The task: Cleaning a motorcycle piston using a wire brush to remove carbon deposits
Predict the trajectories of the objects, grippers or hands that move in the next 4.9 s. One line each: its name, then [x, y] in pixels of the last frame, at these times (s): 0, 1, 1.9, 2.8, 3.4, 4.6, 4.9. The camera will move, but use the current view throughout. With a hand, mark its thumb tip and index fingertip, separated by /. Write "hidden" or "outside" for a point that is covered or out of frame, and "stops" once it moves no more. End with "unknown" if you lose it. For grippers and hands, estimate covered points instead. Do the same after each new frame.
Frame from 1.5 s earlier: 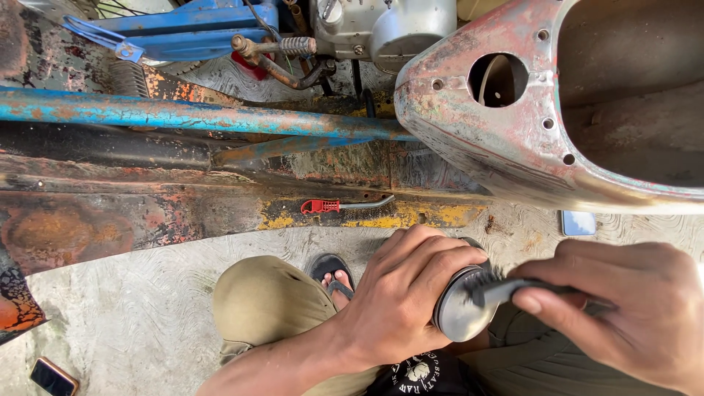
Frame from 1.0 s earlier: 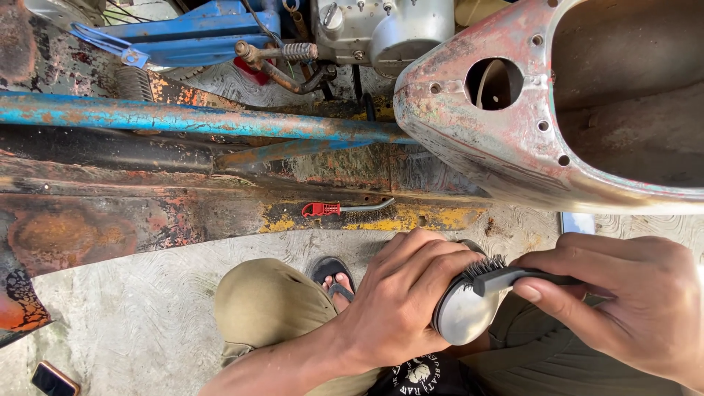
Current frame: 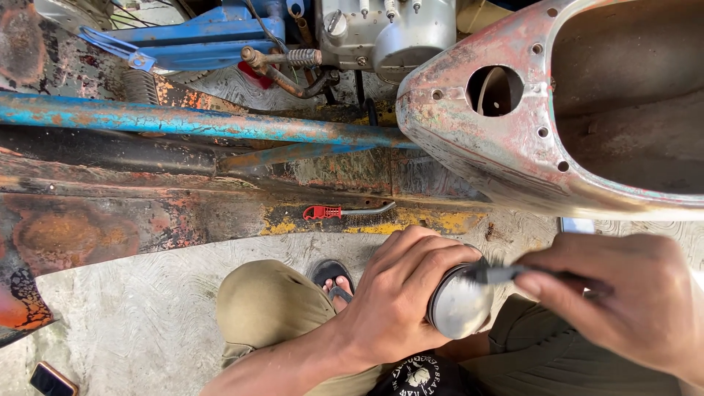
silver metal piston: [458, 301] [458, 297] [446, 289] [442, 286] [443, 286] [448, 285] [450, 285]
black-handled wire brush: [515, 273] [510, 307] [515, 291] [512, 292] [512, 295] [522, 287] [522, 287]
left hand: [484, 310]/[473, 256] [476, 303]/[471, 252] [486, 315]/[461, 245] [484, 312]/[456, 242] [478, 313]/[455, 245] [488, 306]/[462, 240] [488, 306]/[464, 241]
right hand: [523, 283]/[520, 272] [515, 315]/[506, 299] [521, 302]/[516, 281] [519, 305]/[511, 283] [520, 307]/[507, 285] [528, 300]/[518, 282] [530, 298]/[519, 282]

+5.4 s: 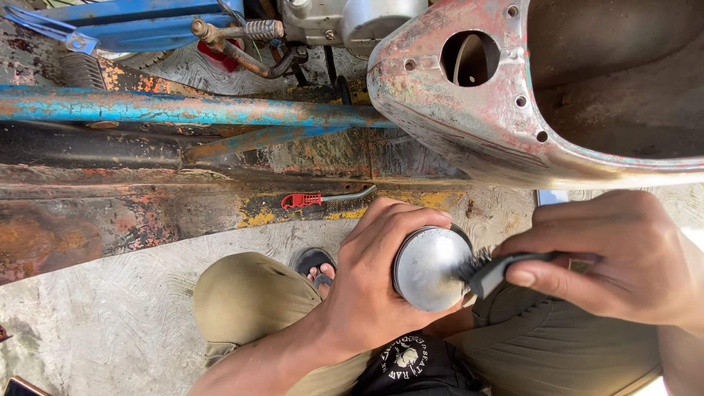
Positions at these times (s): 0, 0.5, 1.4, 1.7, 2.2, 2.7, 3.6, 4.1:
silver metal piston: [431, 268] [430, 266] [430, 266] [429, 264] [430, 263] [425, 255] stops
black-handled wire brush: [505, 264] [503, 238] [498, 263] [498, 232] [492, 277] [490, 237] [482, 271] [485, 268]
left hand: [471, 288]/[444, 221] [473, 278]/[443, 221] [471, 288]/[440, 220] [466, 286]/[438, 220] [466, 284]/[442, 218] [464, 277]/[435, 211] stops
right hand: [516, 277]/[502, 258] [510, 251]/[502, 234] [506, 276]/[495, 253] [509, 242]/[507, 237] [505, 292]/[490, 272] [501, 248]/[495, 235] [492, 284]/[481, 268] [497, 282]/[485, 260]

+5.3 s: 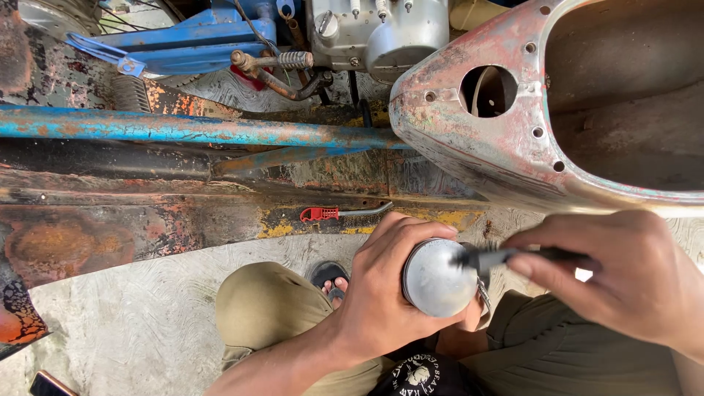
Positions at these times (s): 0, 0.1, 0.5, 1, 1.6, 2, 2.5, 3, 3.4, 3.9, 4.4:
silver metal piston: [439, 277] [440, 280] [439, 279] [443, 279] [444, 275] [455, 282] [458, 284] [453, 282] stops
black-handled wire brush: [505, 255] [503, 257] [502, 271] [492, 313] [502, 263] [499, 275] [485, 311] [501, 257] [499, 257] [481, 312] [497, 265]
left hand: [479, 307]/[449, 235] [478, 305]/[452, 237] [478, 304]/[450, 235] [457, 296]/[454, 238] [474, 300]/[452, 234] [489, 306]/[457, 239] [485, 306]/[462, 240] [479, 293]/[459, 239] [468, 281]/[455, 241] [482, 293]/[460, 236] [471, 284]/[456, 238]
right hand: [517, 266]/[509, 251] [516, 268]/[510, 255] [510, 287]/[505, 270] [501, 328]/[491, 310] [509, 283]/[508, 275] [504, 290]/[506, 283] [490, 327]/[494, 317] [511, 265]/[518, 270] [509, 269]/[514, 268] [485, 327]/[484, 311] [510, 277]/[508, 269]

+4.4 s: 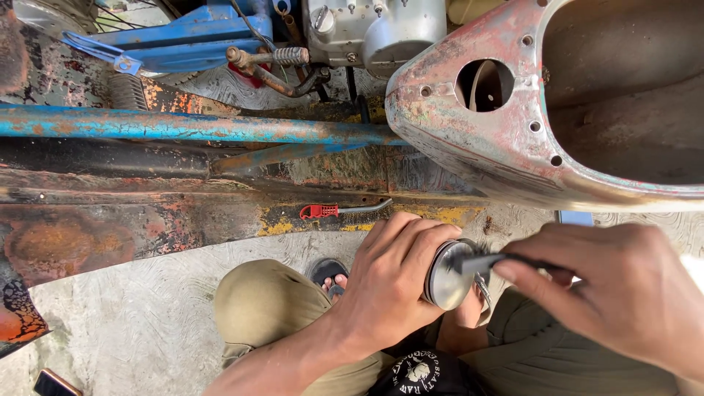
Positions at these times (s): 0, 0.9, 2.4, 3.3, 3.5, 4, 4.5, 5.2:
silver metal piston: [449, 275] [440, 280] [417, 284] [424, 271] [423, 264] [420, 278] [416, 274] [410, 279]
black-handled wire brush: [495, 261] [513, 262] [504, 242] [499, 273] [499, 246] [496, 275] [496, 259] [505, 247]
left hand: [469, 280]/[453, 234] [478, 315]/[464, 240] [413, 257]/[453, 246] [425, 263]/[445, 214] [415, 244]/[446, 202] [430, 267]/[427, 207] [421, 258]/[448, 215] [414, 264]/[444, 227]
right hand: [508, 272]/[506, 264] [522, 272]/[520, 271] [510, 252]/[513, 251] [501, 286]/[494, 281] [507, 256]/[511, 259] [502, 287]/[492, 281] [503, 272]/[501, 267] [515, 256]/[513, 251]

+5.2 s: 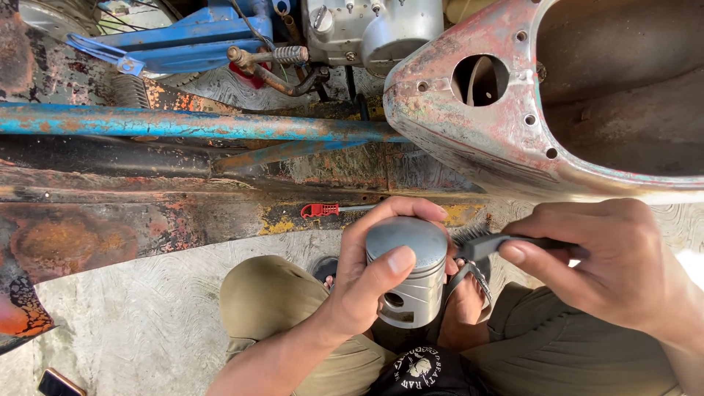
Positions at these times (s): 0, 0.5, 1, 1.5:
silver metal piston: [407, 271] [422, 276] [424, 278] [432, 284]
black-handled wire brush: [502, 240] [495, 288] [496, 274] [488, 326]
left hand: [411, 254]/[441, 220] [440, 275]/[455, 232] [440, 292]/[461, 238] [452, 306]/[472, 248]
right hand: [511, 248]/[510, 244] [502, 302]/[507, 287] [505, 283]/[500, 262] [497, 344]/[482, 309]

